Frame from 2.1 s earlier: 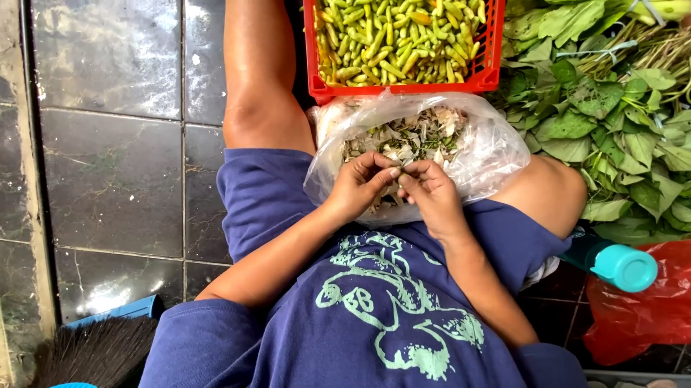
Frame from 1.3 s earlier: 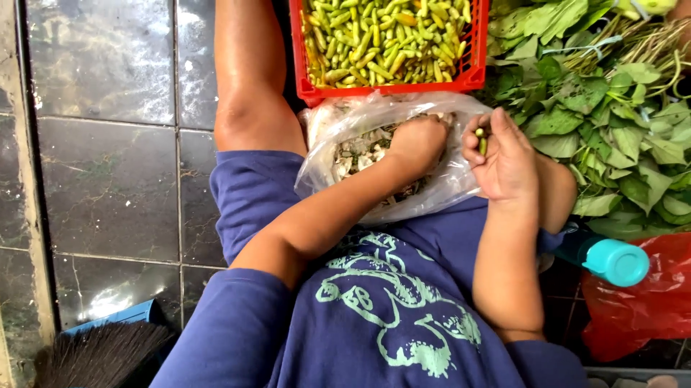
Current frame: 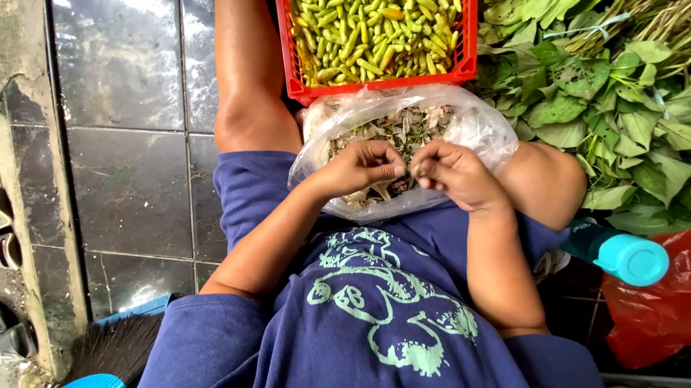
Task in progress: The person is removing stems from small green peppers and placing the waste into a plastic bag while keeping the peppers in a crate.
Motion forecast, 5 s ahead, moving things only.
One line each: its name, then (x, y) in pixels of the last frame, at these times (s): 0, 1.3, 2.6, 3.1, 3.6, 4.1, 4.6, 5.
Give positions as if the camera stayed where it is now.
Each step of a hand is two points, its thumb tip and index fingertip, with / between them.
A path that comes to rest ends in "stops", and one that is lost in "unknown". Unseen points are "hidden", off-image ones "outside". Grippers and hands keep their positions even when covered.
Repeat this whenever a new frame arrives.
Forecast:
handful of small green peppers: (417, 169) (401, 155) hidden (372, 133) (371, 143) (369, 146) (373, 144) (408, 134)
left hand: (404, 173)/(404, 171) (395, 165)/(391, 117) (326, 138)/(336, 117) (354, 149)/(341, 146) (350, 159)/(351, 157) (354, 155)/(362, 156) (364, 168)/(367, 160) (357, 134)/(352, 135)
right hand: (420, 163)/(417, 160) (406, 146)/(404, 147) (361, 138)/(370, 132) (371, 136)/(373, 136) (357, 146)/(355, 136) (372, 137)/(367, 136) (378, 130)/(371, 136) (409, 102)/(404, 119)

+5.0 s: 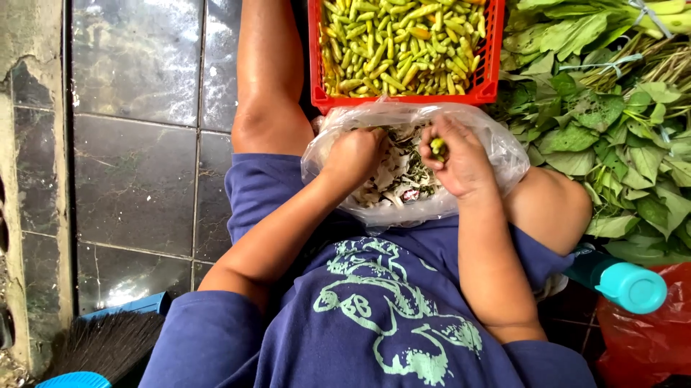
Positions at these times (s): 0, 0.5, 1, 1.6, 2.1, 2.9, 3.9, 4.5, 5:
handful of small green peppers: (437, 147) (433, 152) (426, 148) (431, 147) (428, 133) (403, 147) (436, 135) (418, 145) (402, 144)
left hand: (382, 142)/(376, 143) (384, 131)/(392, 130) (396, 148)/(396, 135) (383, 157)/(380, 164) (365, 123)/(374, 113) (371, 158)/(370, 156) (366, 125)/(376, 120) (374, 129)/(371, 126) (376, 132)/(373, 137)
right hand: (442, 115)/(435, 132) (423, 123)/(423, 130) (401, 149)/(401, 145) (410, 144)/(407, 143) (429, 120)/(422, 111) (387, 139)/(386, 140) (439, 102)/(433, 124) (408, 118)/(408, 123) (397, 134)/(390, 130)

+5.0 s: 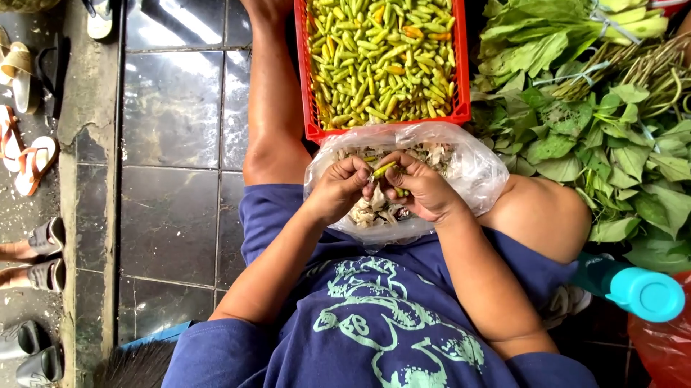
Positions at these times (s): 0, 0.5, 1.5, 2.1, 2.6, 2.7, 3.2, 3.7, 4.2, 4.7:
handful of small green peppers: (393, 178) (423, 162) hidden (401, 181) (404, 185) (397, 187) (404, 189) (442, 166) (432, 173) (411, 170)
left hand: (368, 168)/(367, 173) (379, 161)/(373, 162) (376, 193)/(374, 185) (380, 179)/(377, 174) (352, 170)/(356, 160) (358, 171)/(357, 163) (375, 186)/(376, 185) (384, 194)/(387, 184) (391, 164)/(391, 161) (380, 154)/(381, 163)
right hand: (388, 169)/(381, 166) (424, 148)/(419, 143) (386, 165)/(386, 158) (389, 164)/(384, 164) (392, 158)/(388, 167) (380, 164)/(382, 161) (386, 166)/(386, 169) (445, 127)/(434, 148) (422, 137)/(423, 146) (396, 163)/(394, 164)

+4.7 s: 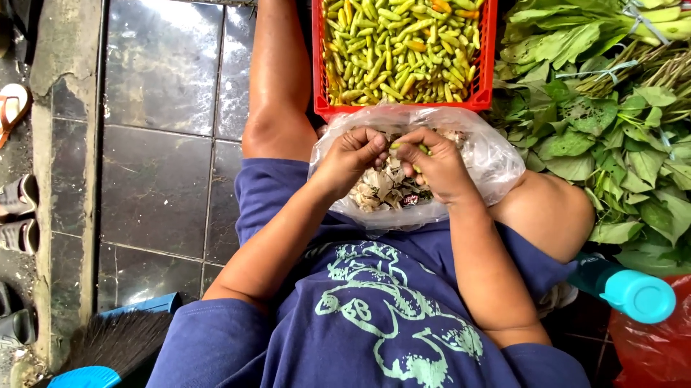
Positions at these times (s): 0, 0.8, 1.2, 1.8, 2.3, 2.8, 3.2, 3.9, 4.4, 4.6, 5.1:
clear plastic bag of scraps: (416, 167) (416, 167) (416, 167) (416, 167) (416, 167) (416, 167) (413, 175) (404, 181) (400, 165) (394, 161) (386, 157)
handful of small green peppers: (417, 154) (410, 156) (429, 157) (410, 158) (438, 154) (433, 155) (436, 153) hidden hidden hidden hidden
left hand: (385, 136)/(385, 145) (386, 161)/(379, 159) (368, 150)/(369, 146) (382, 170)/(380, 165) (383, 161)/(389, 150) (382, 167)/(372, 160) (386, 226)/(386, 213) (377, 225)/(372, 210) (370, 121)/(364, 121) stops
right hand: (401, 146)/(398, 147) (391, 149)/(388, 147) (428, 125)/(419, 134) (398, 149)/(399, 156) (435, 123)/(428, 133) (426, 127)/(428, 133) (425, 130)/(426, 130) unknown

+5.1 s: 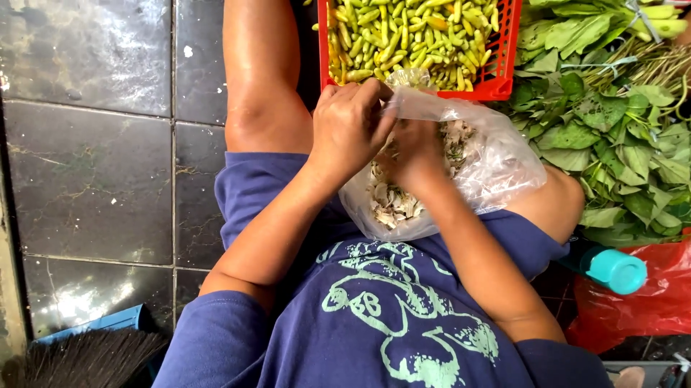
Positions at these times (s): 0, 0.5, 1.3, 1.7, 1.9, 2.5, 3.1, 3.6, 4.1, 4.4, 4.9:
clear plastic bag of scraps: (437, 162) (446, 161) (455, 161) (445, 154) (441, 154) (450, 156) (459, 171) (456, 165) (458, 167) stops
left hand: (393, 103)/(384, 102) (392, 110)/(384, 105) (432, 162)/(440, 127) (398, 234)/(394, 222) (397, 235)/(385, 227) (401, 230)/(393, 222) (354, 186)/(353, 161) (371, 176)/(364, 166) (357, 154)/(362, 152) (355, 159)/(360, 157) (359, 169)/(363, 163)
right hand: (379, 155)/(388, 127) (384, 218)/(378, 198) (392, 206)/(387, 168) (454, 134)/(467, 123) (423, 174)/(418, 141) (473, 150)/(473, 122) (371, 171)/(369, 167) (458, 160)/(479, 132) (352, 176)/(363, 157) (390, 208)/(385, 202) (364, 182)/(380, 165)

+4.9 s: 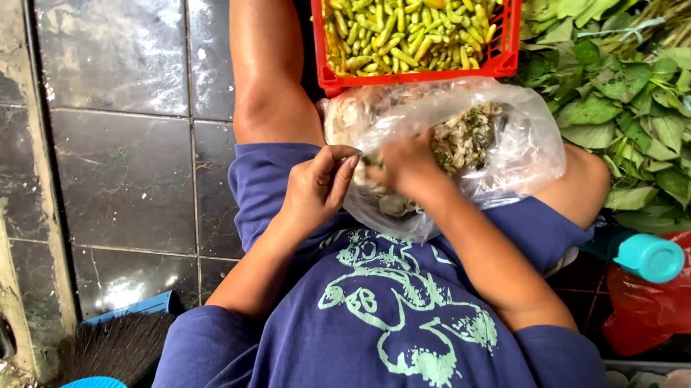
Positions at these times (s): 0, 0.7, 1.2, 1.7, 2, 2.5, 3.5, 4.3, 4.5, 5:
clear plastic bag of scraps: (453, 157) (447, 166) (453, 160) (439, 156) (442, 149) (421, 155) (417, 138) (410, 140) (422, 145) (445, 139)
left hand: (353, 159)/(358, 153) (350, 164)/(353, 156) (352, 167)/(353, 155) (407, 209)/(422, 199) (418, 178)/(418, 159) (357, 188)/(366, 170) (374, 133)/(387, 74) (381, 152)/(382, 119) (378, 222)/(374, 168) (365, 206)/(361, 204)
right hand: (370, 176)/(386, 158) (447, 162)/(448, 134) (344, 175)/(345, 172) (470, 125)/(470, 116) (473, 117)/(471, 106) (407, 185)/(406, 179) (414, 170)/(412, 161) (384, 158)/(398, 137) (437, 140)/(446, 133) (424, 136)/(425, 122)

